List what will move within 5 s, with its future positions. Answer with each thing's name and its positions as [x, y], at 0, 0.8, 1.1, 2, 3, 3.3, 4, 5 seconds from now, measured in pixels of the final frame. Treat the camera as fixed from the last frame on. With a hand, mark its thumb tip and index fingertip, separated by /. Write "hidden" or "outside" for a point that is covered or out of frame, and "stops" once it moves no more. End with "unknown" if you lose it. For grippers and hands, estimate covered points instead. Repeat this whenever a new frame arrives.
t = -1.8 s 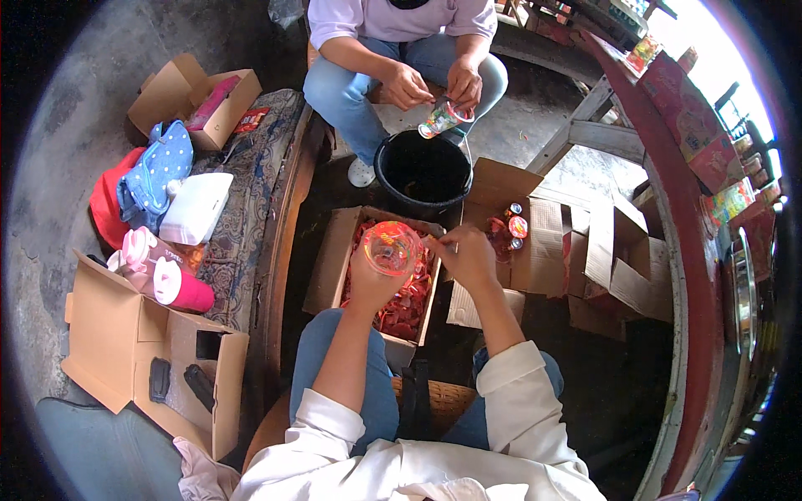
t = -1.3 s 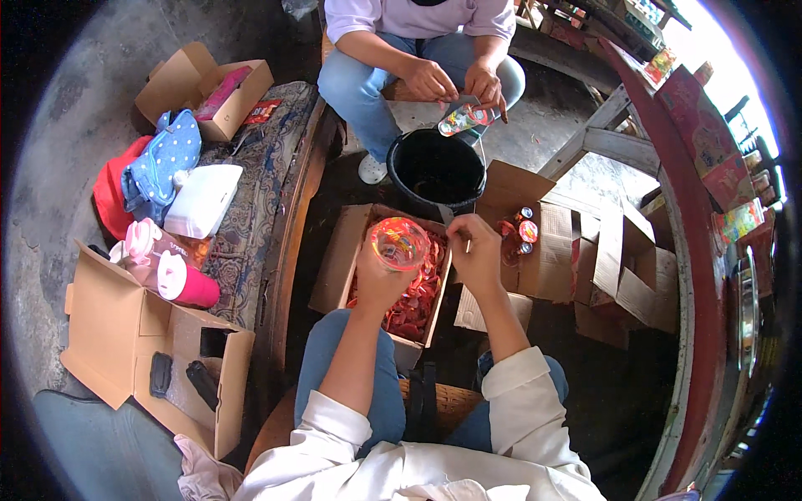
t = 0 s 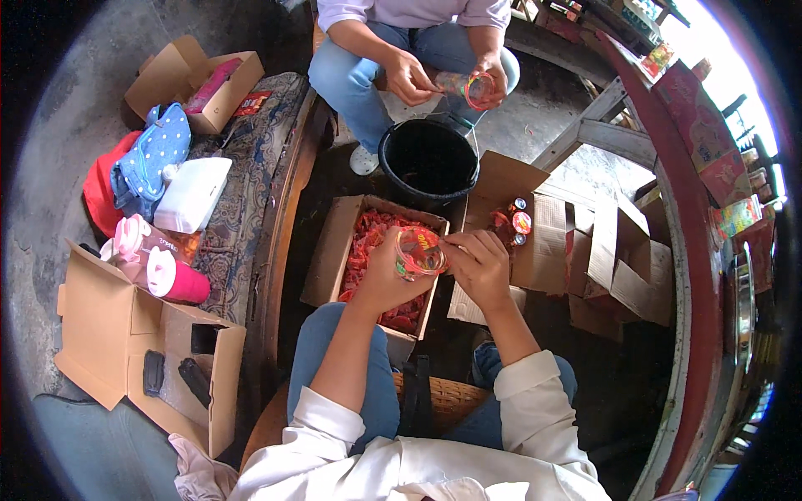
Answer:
clear printed plastic cup with red rim: [417, 254] [420, 253] [422, 250] [426, 252] [430, 263] [395, 240] [397, 245] [357, 222]
small metal knife blade: [436, 248] [457, 247] [480, 230] [454, 249] [474, 221] [459, 248] [438, 223] [420, 252]
torn red film lid: [421, 245] [425, 244] [427, 244] [431, 251] [471, 235] [439, 244] hidden hidden
left hand: [435, 273]/[419, 236] [433, 277]/[423, 234] [435, 272]/[420, 229] [434, 269]/[423, 228] [448, 284]/[439, 246] [423, 254]/[402, 222] [415, 260]/[399, 241] [385, 226]/[366, 211]
right hand: [449, 254]/[446, 245] [478, 248]/[480, 244] [487, 245]/[490, 242] [452, 247]/[454, 242] [464, 233]/[475, 236] [439, 247]/[450, 244] [424, 250]/[438, 237] [415, 257]/[415, 247]

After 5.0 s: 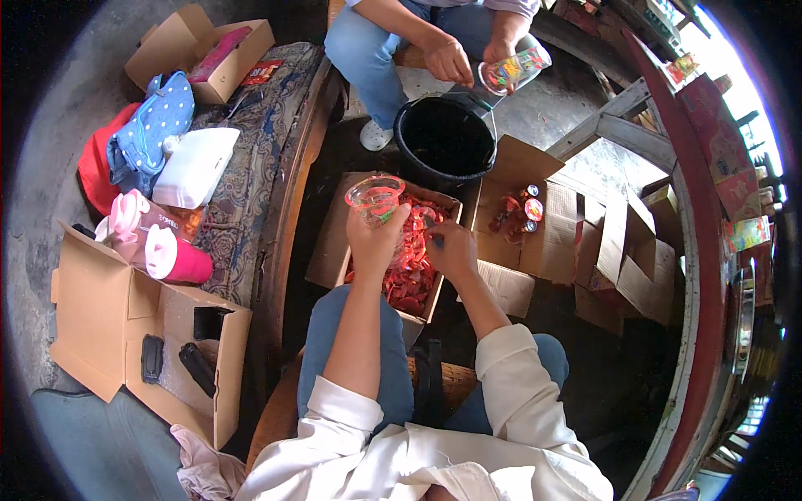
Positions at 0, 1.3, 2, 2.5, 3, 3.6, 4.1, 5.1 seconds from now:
clear printed plastic cup with red rim: [376, 200] [443, 230] [443, 229] [447, 231] [447, 233] [451, 237] [416, 212] [403, 210]
small metal knife blade: [435, 234] [465, 219] [472, 217] [472, 218] [468, 218] [475, 217] [477, 207] [485, 221]
left hand: [405, 206]/[385, 189] [459, 253]/[449, 210] [458, 252]/[447, 207] [454, 254]/[447, 212] [456, 257]/[452, 215] [466, 264]/[457, 222] [439, 230]/[416, 194] [435, 225]/[414, 196]
right hand: [430, 239]/[430, 228] [485, 226]/[482, 217] [480, 222]/[481, 213] [477, 221]/[479, 215] [476, 223]/[477, 217] [482, 218]/[484, 214] [486, 205]/[477, 209] [458, 236]/[479, 215]

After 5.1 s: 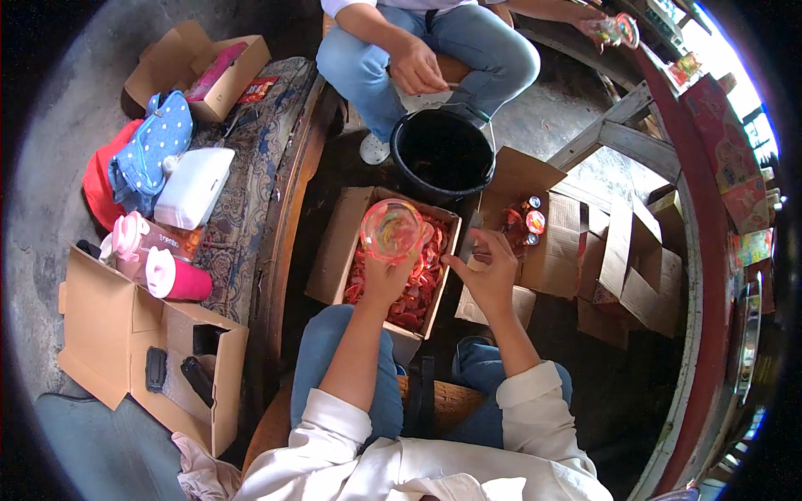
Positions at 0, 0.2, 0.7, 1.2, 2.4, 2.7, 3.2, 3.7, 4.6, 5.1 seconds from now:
clear printed plastic cup with red rim: [391, 232] [394, 216] [431, 163] [428, 173] hidden [773, 218] [751, 227] [747, 232] [755, 247] [755, 247]
small metal knife blade: [476, 240] [497, 233] [533, 251] [532, 230] [539, 259] [534, 257] hidden hidden hidden hidden
sealed drink cup with red Asam Jawa lid: [529, 239] [529, 239] [529, 239] [529, 239] [529, 239] [529, 239] [529, 239] [529, 239] [529, 239] [513, 245]
left hand: [424, 247]/[402, 217] [419, 233]/[400, 215] [434, 179]/[418, 157] [426, 180]/[415, 163] unknown
right hand: [448, 257]/[470, 235] [473, 252]/[494, 232] [522, 257]/[539, 238] [517, 250]/[533, 233] [524, 257]/[537, 237] [531, 258]/[544, 238] [537, 258]/[546, 234] [502, 251]/[511, 227] [441, 300]/[440, 302] [424, 324]/[424, 318]

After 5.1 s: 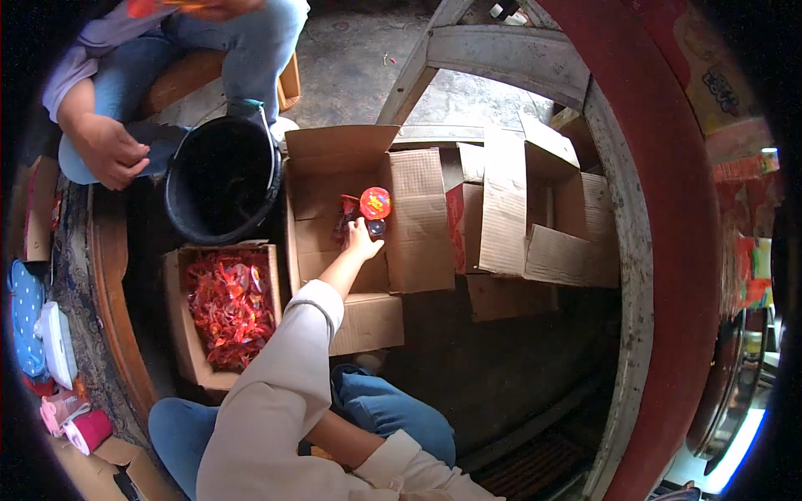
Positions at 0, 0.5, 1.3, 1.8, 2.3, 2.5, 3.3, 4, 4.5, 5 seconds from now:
small metal knife blade: hidden hidden hidden [209, 352] [157, 356] [155, 353] [153, 363] stops
sealed drink cup with red Asam Jawa lid: [373, 230] [355, 222] [211, 315] [140, 363] [145, 345] [149, 347] [152, 346] [156, 356] [160, 363] [161, 363]
left hand: [383, 245]/[360, 218] [363, 222]/[350, 212] [205, 366]/[215, 305] [165, 374]/[154, 348] [170, 359]/[155, 337] [176, 364]/[158, 339] [175, 365]/[147, 330] [185, 375]/[152, 339] [193, 378]/[148, 341] [194, 385]/[154, 342]
right hand: [264, 396]/[267, 385] [266, 403]/[265, 394] [288, 366]/[269, 335] [219, 372]/[208, 335] [175, 373]/[159, 358] [172, 370]/[157, 357] [169, 380]/[159, 372] [168, 383]/[156, 376] stops

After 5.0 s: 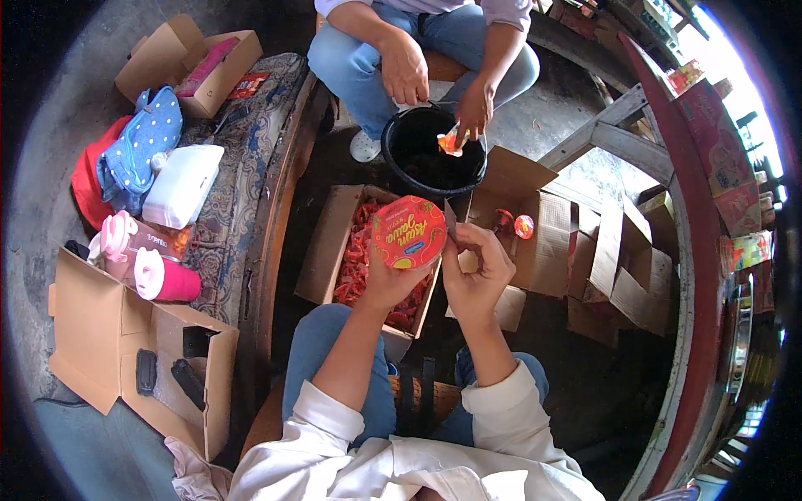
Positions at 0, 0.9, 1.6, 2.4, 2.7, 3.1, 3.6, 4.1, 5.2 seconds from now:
sealed drink cup with red Asam Jawa lid: [409, 233] [404, 230] [417, 239] [417, 227] [418, 231] [423, 235] [424, 236] [416, 229] [415, 221]
left hand: [438, 259]/[417, 213] [433, 252]/[419, 216] [439, 272]/[424, 218] [439, 256]/[416, 212] [439, 259]/[426, 217] [440, 263]/[426, 220] [442, 267]/[425, 220] [434, 255]/[420, 214] [431, 239]/[423, 213]

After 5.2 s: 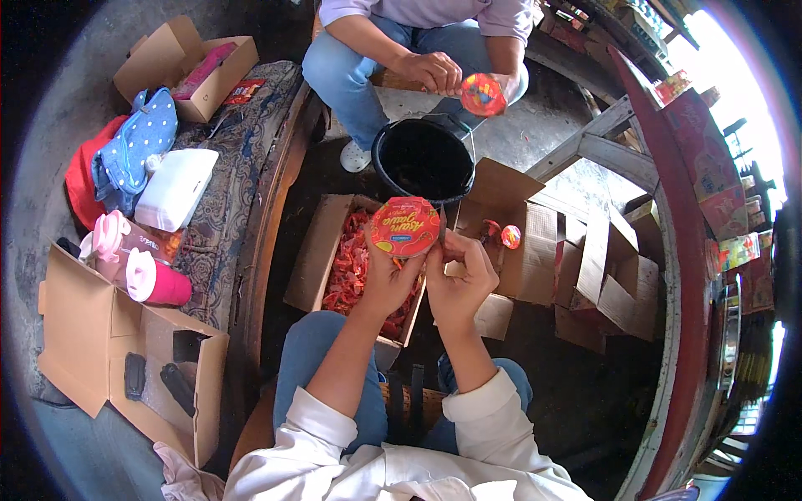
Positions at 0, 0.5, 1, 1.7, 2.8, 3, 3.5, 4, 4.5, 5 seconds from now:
sealed drink cup with red Asam Jawa lid: [405, 228] [409, 235] [400, 228] [409, 234] [409, 234] [415, 238] [414, 239] [415, 246] [415, 244] [412, 234]
left hand: [420, 246]/[412, 221] [427, 262]/[413, 223] [421, 252]/[405, 218] [430, 262]/[412, 220] [428, 263]/[410, 218] [432, 267]/[413, 220] [429, 268]/[414, 223] [433, 276]/[422, 231] [434, 270]/[412, 226] [429, 255]/[418, 223]
right hand: [437, 247]/[443, 231] [444, 238]/[450, 223] [438, 241]/[444, 231] [451, 238]/[456, 228] stops

